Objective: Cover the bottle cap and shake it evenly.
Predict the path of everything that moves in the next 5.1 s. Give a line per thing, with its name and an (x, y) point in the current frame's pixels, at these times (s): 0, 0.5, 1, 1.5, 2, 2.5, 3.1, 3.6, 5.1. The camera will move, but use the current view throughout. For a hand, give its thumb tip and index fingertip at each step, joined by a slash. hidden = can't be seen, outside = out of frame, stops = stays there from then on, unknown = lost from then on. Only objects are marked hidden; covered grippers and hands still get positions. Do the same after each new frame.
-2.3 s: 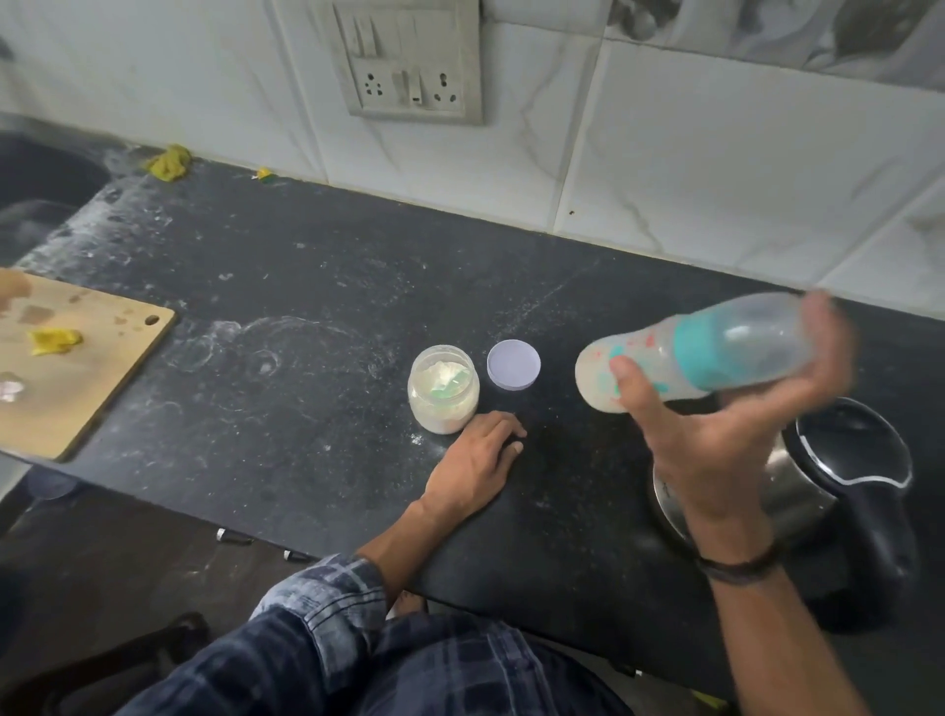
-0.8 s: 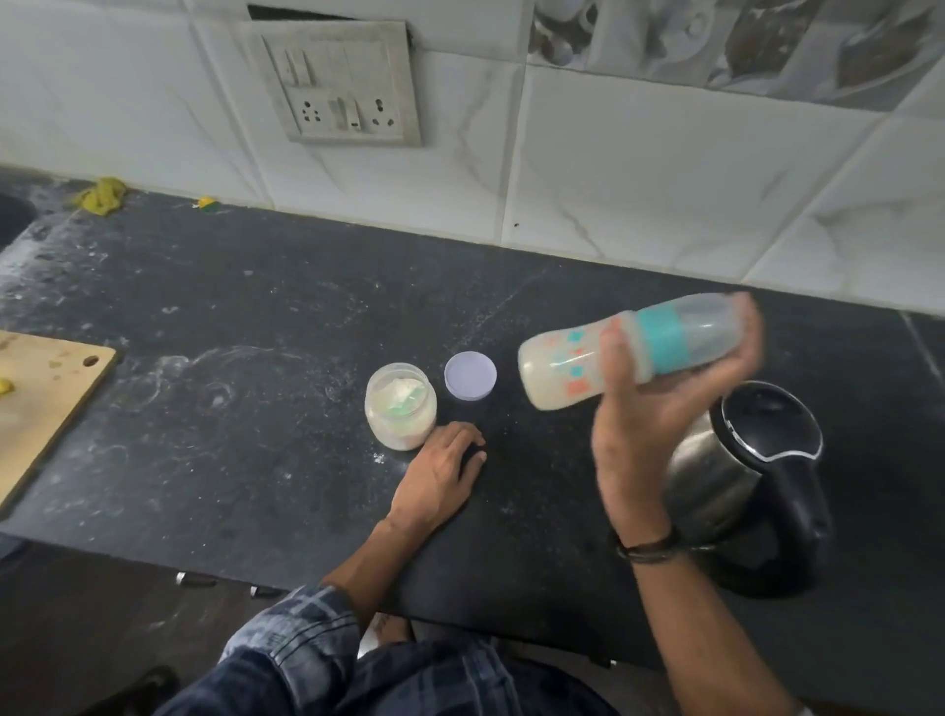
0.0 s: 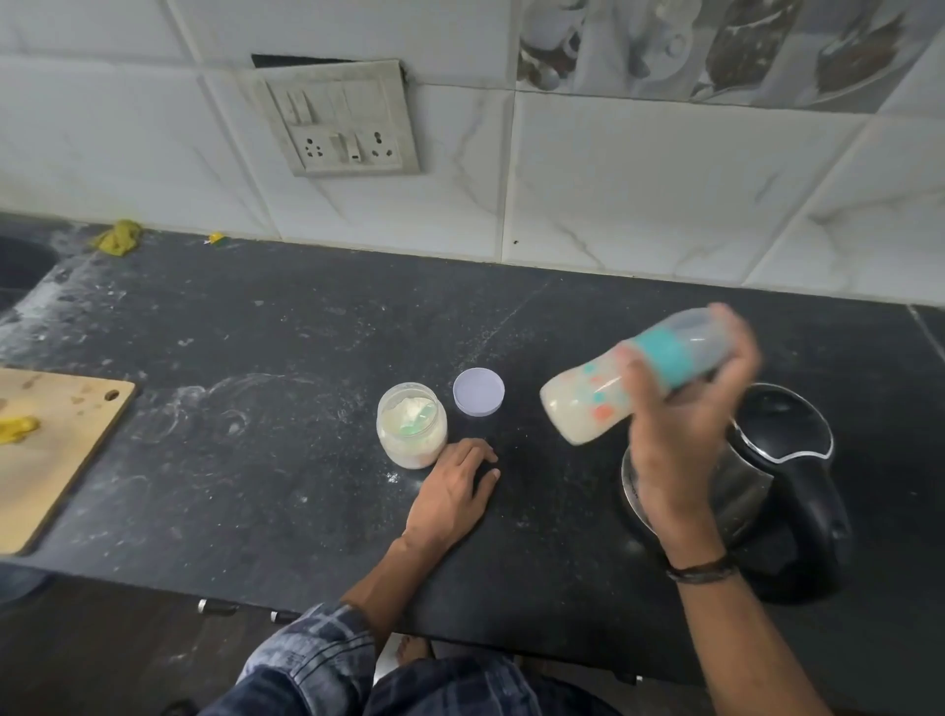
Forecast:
baby bottle with teal collar and clear cap: (636, 373) (641, 352) (728, 355) (629, 367) (707, 346) (613, 383) (606, 384) (676, 357) (709, 344)
right hand: (623, 353)/(708, 314) (629, 322)/(720, 292) (705, 326)/(806, 322) (619, 339)/(705, 295) (692, 316)/(782, 311) (599, 353)/(686, 308) (591, 354)/(668, 305) (662, 329)/(743, 316) (702, 311)/(783, 304)

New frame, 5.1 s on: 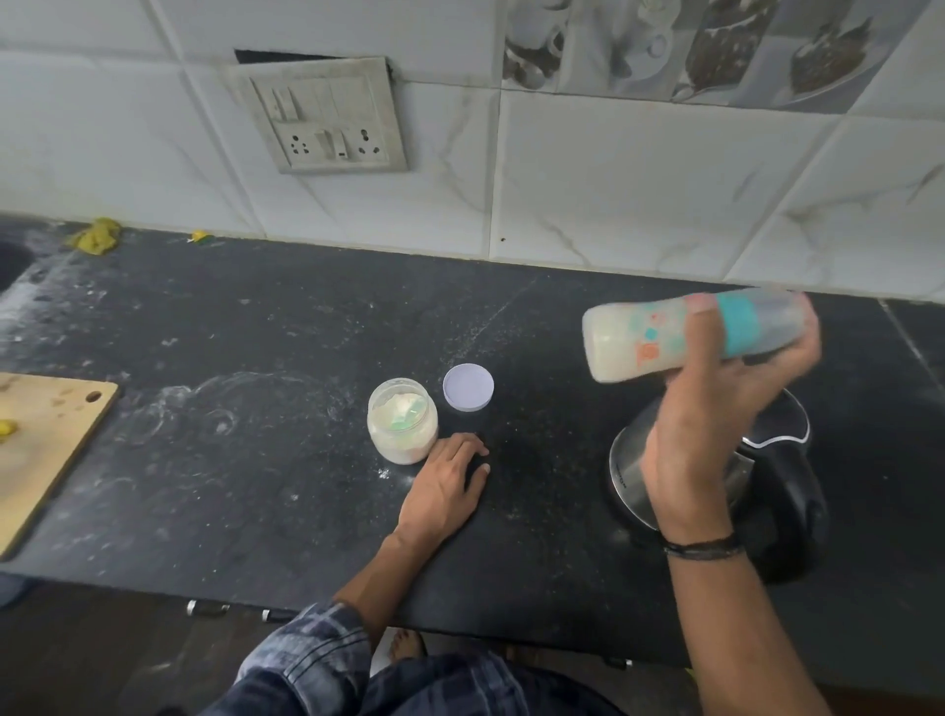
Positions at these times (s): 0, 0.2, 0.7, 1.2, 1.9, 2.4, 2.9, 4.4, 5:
baby bottle with teal collar and clear cap: (691, 334) (632, 352) (626, 352) (702, 332) (623, 357) (526, 424) (519, 426) (653, 356) (688, 339)
right hand: (684, 302)/(760, 295) (622, 326)/(699, 296) (621, 320)/(688, 301) (699, 301)/(752, 310) (615, 327)/(681, 306) (502, 427)/(536, 369) (493, 453)/(527, 372) (642, 325)/(715, 313) (655, 318)/(751, 298)

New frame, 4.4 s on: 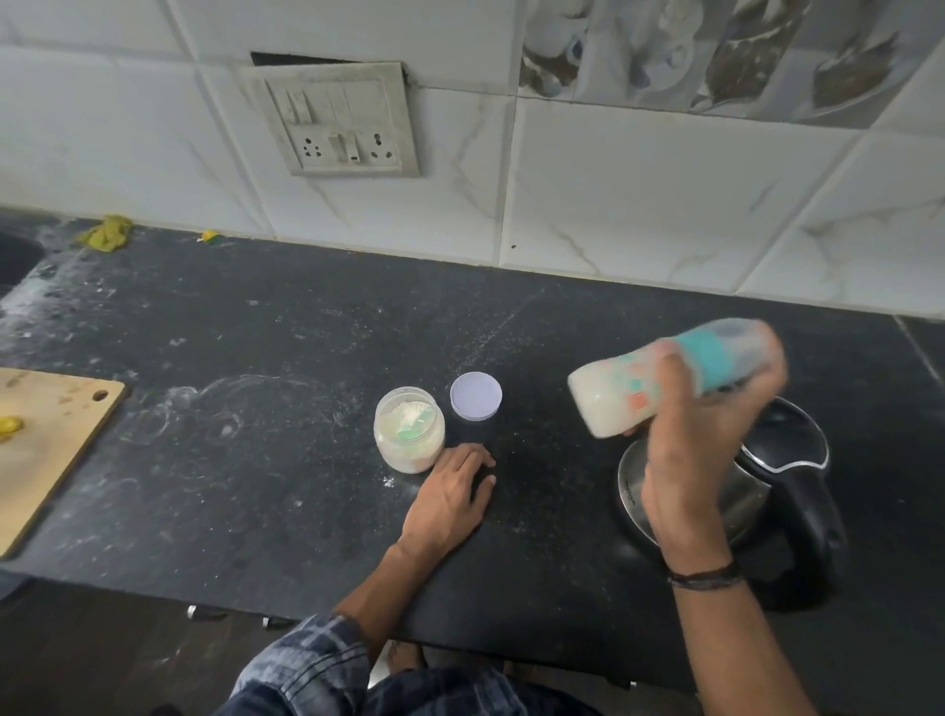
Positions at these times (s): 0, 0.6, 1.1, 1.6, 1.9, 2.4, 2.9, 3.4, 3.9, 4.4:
baby bottle with teal collar and clear cap: (669, 375) (707, 360) (636, 362) (748, 342) (779, 330) (792, 343) (653, 357) (739, 345) (686, 366) (728, 367)
right hand: (660, 344)/(734, 333) (674, 338)/(773, 320) (620, 335)/(731, 286) (728, 303)/(836, 308) (754, 297)/(856, 300) (777, 288)/(856, 300) (650, 321)/(774, 285) (722, 306)/(830, 308) (681, 323)/(795, 310) (718, 324)/(827, 323)

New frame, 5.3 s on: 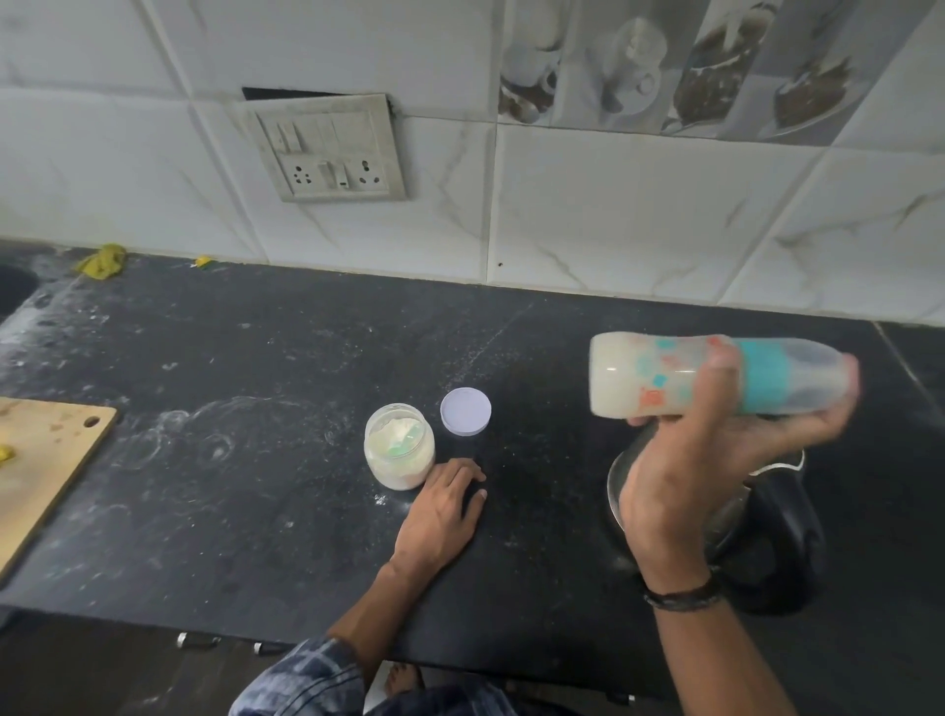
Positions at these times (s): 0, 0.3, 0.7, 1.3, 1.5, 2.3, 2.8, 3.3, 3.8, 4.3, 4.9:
baby bottle with teal collar and clear cap: (718, 376) (719, 373) (586, 386) (638, 364) (656, 370) (581, 383) (646, 369) (595, 374) (685, 353) (662, 378) (645, 388)
right hand: (704, 347)/(809, 356) (703, 344)/(804, 354) (576, 351)/(660, 308) (620, 329)/(706, 309) (636, 340)/(727, 327) (569, 348)/(650, 298) (608, 350)/(709, 312) (566, 348)/(664, 283) (665, 334)/(772, 307) (641, 349)/(750, 293) (639, 354)/(752, 311)

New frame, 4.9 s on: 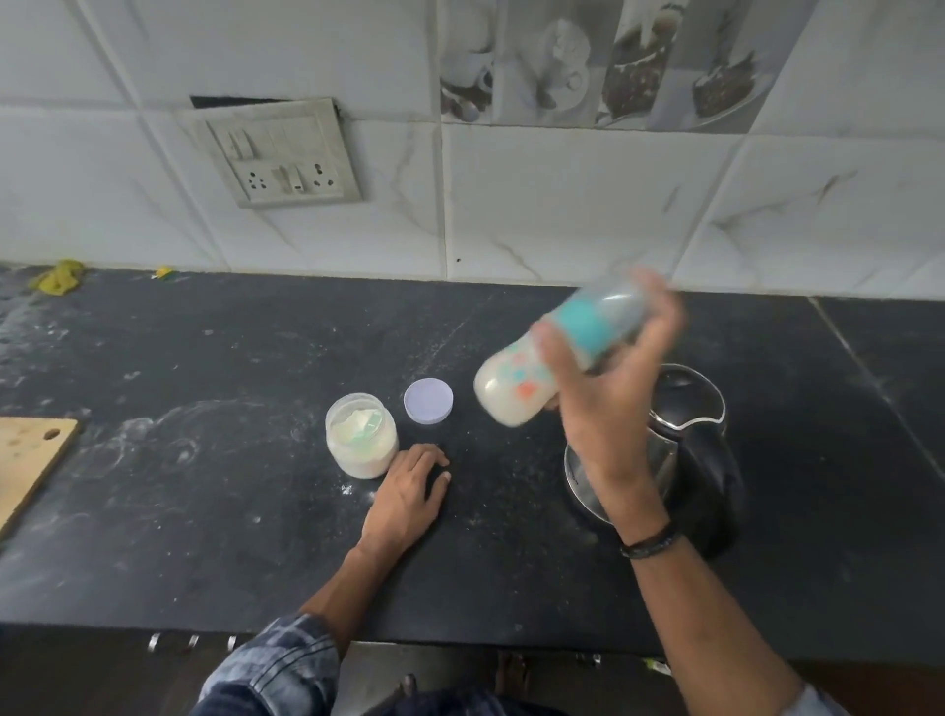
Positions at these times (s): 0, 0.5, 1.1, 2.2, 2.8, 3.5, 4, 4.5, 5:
baby bottle with teal collar and clear cap: (563, 348) (593, 353) (553, 394) (495, 453) (495, 454) (522, 417) (644, 349) (657, 346) (604, 348)
right hand: (553, 317)/(650, 272) (566, 322)/(695, 308) (531, 369)/(643, 345) (460, 475)/(515, 398) (474, 476)/(510, 410) (485, 434)/(577, 356) (580, 343)/(735, 308) (614, 338)/(754, 311) (571, 343)/(704, 304)

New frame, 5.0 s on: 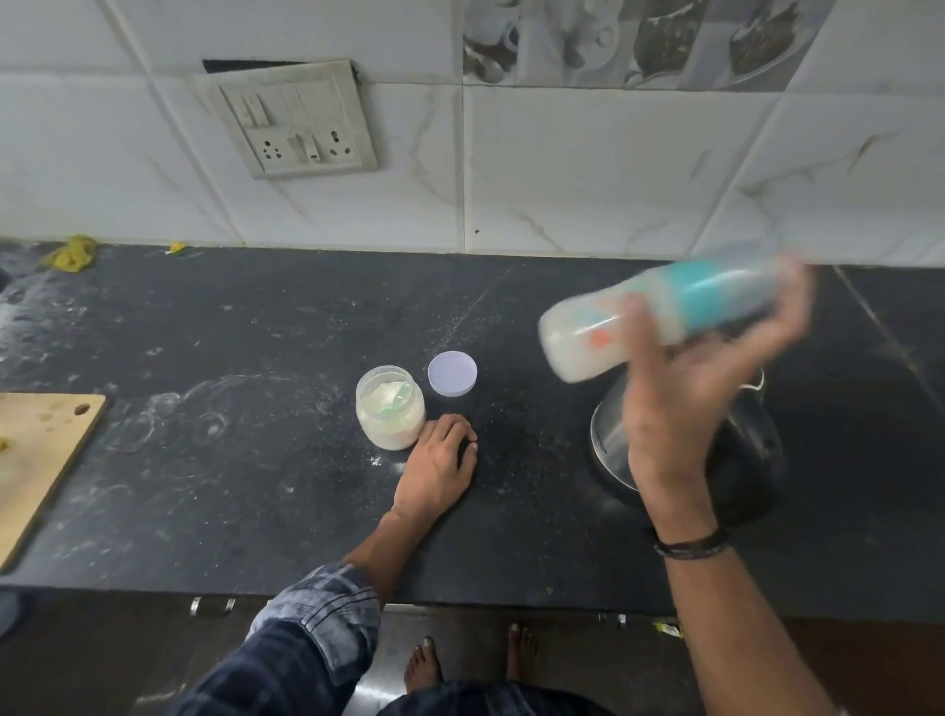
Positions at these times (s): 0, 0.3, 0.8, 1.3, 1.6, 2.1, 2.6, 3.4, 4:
baby bottle with teal collar and clear cap: (661, 312) (734, 296) (620, 305) (737, 261) (747, 256) (636, 291) (717, 272) (609, 312) (599, 332)
right hand: (627, 307)/(765, 265) (681, 291)/(825, 283) (601, 291)/(708, 236) (691, 234)/(815, 232) (702, 231)/(842, 227) (617, 279)/(730, 225) (677, 247)/(801, 240) (598, 300)/(693, 239) (583, 321)/(686, 266)

